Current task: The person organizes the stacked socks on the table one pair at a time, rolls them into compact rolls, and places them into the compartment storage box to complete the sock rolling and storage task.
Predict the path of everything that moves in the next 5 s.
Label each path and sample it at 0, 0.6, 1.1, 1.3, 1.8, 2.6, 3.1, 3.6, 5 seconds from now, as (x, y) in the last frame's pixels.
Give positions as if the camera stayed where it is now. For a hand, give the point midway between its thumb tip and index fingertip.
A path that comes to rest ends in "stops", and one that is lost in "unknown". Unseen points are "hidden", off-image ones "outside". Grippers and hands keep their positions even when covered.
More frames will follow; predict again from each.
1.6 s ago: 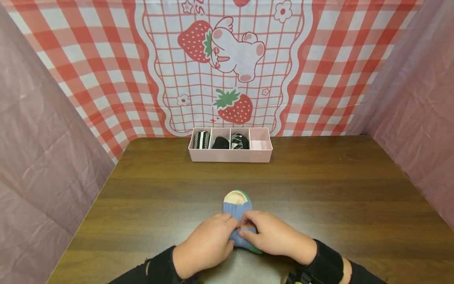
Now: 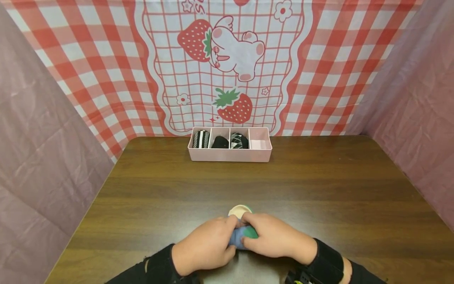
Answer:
blue sock pair with green and cream patches: (242, 230) (241, 230) (242, 232) (242, 232) (244, 233) (242, 232) (243, 232) (243, 229) (251, 223)
left hand: (240, 237) (242, 226) (242, 227) (244, 227) (246, 233) (243, 228) (245, 228) (242, 227) (248, 230)
right hand: (245, 234) (244, 228) (246, 235) (246, 235) (246, 234) (244, 234) (245, 232) (244, 223) (254, 216)

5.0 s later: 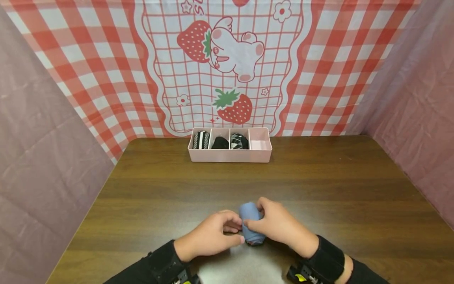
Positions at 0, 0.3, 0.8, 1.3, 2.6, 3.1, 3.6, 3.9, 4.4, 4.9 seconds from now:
blue sock pair with green and cream patches: (251, 223) (253, 224) (256, 224) (256, 223) (256, 223) (259, 223) (266, 159) (261, 137) (257, 137) (252, 138)
left hand: (248, 231) (249, 232) (249, 226) (213, 159) (196, 133) stops
right hand: (254, 216) (254, 217) (258, 217) (260, 217) (258, 216) (260, 212) (267, 153) (264, 131) (262, 128) (258, 135)

